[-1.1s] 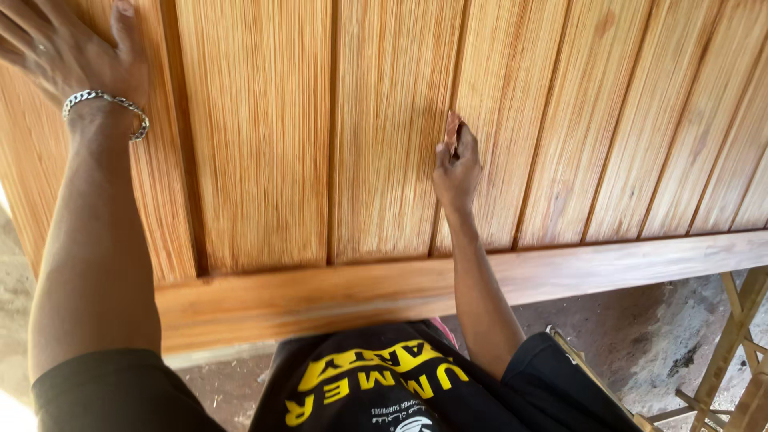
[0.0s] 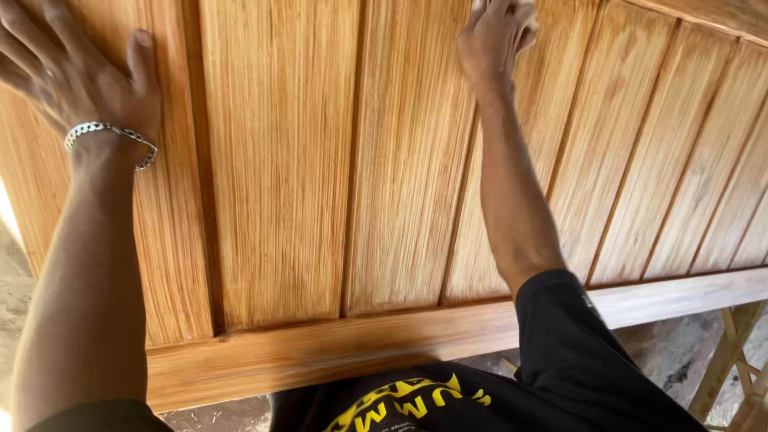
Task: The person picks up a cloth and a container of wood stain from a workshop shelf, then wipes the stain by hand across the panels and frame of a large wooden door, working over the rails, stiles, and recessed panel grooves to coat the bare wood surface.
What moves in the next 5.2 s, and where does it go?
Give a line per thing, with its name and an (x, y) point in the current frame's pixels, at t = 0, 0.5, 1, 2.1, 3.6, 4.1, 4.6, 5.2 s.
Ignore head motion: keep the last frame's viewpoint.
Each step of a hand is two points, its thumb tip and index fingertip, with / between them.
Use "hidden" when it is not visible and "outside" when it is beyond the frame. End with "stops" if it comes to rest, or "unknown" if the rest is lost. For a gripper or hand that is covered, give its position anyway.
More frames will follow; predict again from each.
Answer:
small folded stained cloth: (526, 17) (494, 120) (471, 265) (551, 19) (545, 215) (557, 155) (537, 172) (503, 226)
left hand: (141, 37)/outside (131, 60)/outside (201, 61)/(132, 9) (484, 71)/(451, 16) (499, 71)/(463, 18) (473, 74)/(446, 85) (462, 164)/(439, 133) (422, 275)/(401, 257)
right hand: (478, 17)/outside (462, 132)/(487, 107) (473, 279)/(471, 259) (516, 45)/(556, 10) (519, 207)/(543, 183) (525, 165)/(558, 144) (549, 186)/(537, 193) (497, 221)/(493, 223)

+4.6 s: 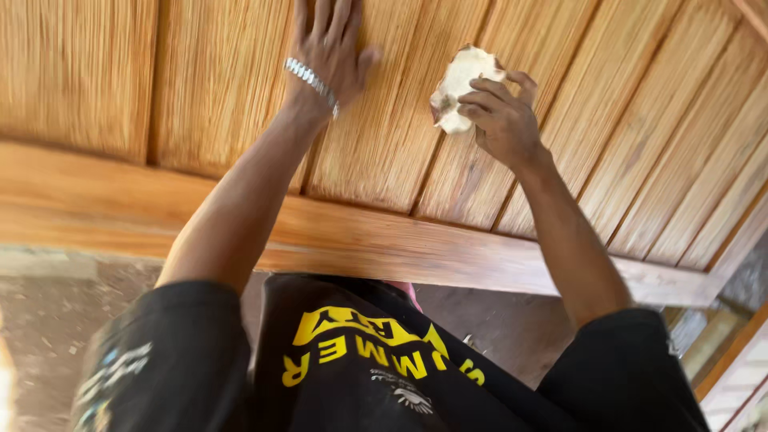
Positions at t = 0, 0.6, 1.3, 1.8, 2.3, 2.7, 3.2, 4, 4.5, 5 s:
small folded stained cloth: (466, 89) (420, 154) (463, 155) (491, 156) (480, 195) (581, 91) (506, 149) (545, 66) (526, 110) (551, 47)
left hand: (374, 44)/outside (305, 176)/(280, 146) (292, 183)/(277, 162) unknown
right hand: (476, 111)/(461, 114) (415, 145)/(410, 147) outside/(521, 9) (500, 167)/(492, 178) (492, 188)/(487, 198) (576, 81)/(570, 74) (487, 158)/(513, 140) (527, 88)/(548, 52) (509, 126)/(534, 92) (538, 53)/(556, 31)

